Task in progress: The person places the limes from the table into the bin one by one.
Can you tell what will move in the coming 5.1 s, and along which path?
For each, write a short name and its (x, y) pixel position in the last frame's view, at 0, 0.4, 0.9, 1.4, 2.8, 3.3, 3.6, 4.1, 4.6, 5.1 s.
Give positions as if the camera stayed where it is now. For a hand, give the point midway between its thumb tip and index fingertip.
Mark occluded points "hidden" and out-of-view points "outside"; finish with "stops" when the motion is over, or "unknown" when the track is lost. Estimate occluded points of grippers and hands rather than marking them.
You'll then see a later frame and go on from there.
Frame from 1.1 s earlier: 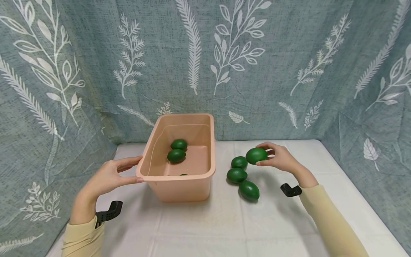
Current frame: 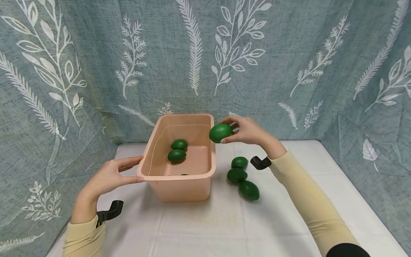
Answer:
green lime: (220, 133) (202, 132) (193, 153) stops
green lime: (249, 191) (249, 191) (249, 191) (249, 191) (249, 191) (248, 189) (248, 189) (249, 189) (251, 181) (249, 166)
right hand: (212, 133) (194, 132) (183, 131) (204, 137) (240, 173) (241, 184) (239, 186) (239, 186) (241, 178) (239, 164)

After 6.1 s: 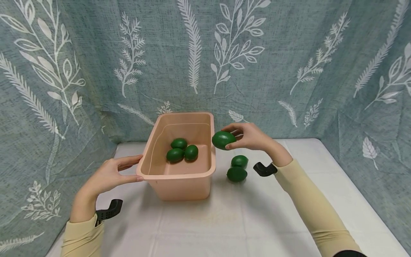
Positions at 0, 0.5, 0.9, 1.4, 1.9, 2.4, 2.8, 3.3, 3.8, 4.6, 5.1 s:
green lime: (223, 140) (205, 134) (191, 138) (191, 164) stops
green lime: (237, 174) (237, 174) (237, 174) (237, 174) (237, 174) (237, 174) (237, 174) (235, 174) (235, 175) (232, 147) (219, 133)
right hand: (215, 139) (197, 133) (183, 131) (198, 132) (216, 144) (225, 159) (229, 167) (227, 172) (226, 173) (223, 146) (210, 133)

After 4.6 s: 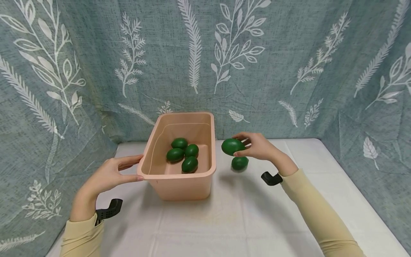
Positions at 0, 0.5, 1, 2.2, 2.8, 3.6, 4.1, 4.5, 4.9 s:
green lime: (232, 147) (219, 133) (199, 130) (190, 159) stops
right hand: (224, 146) (210, 133) (190, 130) (208, 136) (224, 146) (231, 155) (228, 161) (229, 161) (232, 160)

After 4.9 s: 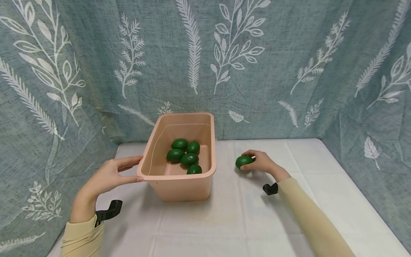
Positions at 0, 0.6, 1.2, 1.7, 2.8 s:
green lime: (244, 162) (247, 153) (237, 140) (217, 131) (176, 167)
right hand: (232, 160) (234, 151) (223, 139) (204, 131) (194, 129)

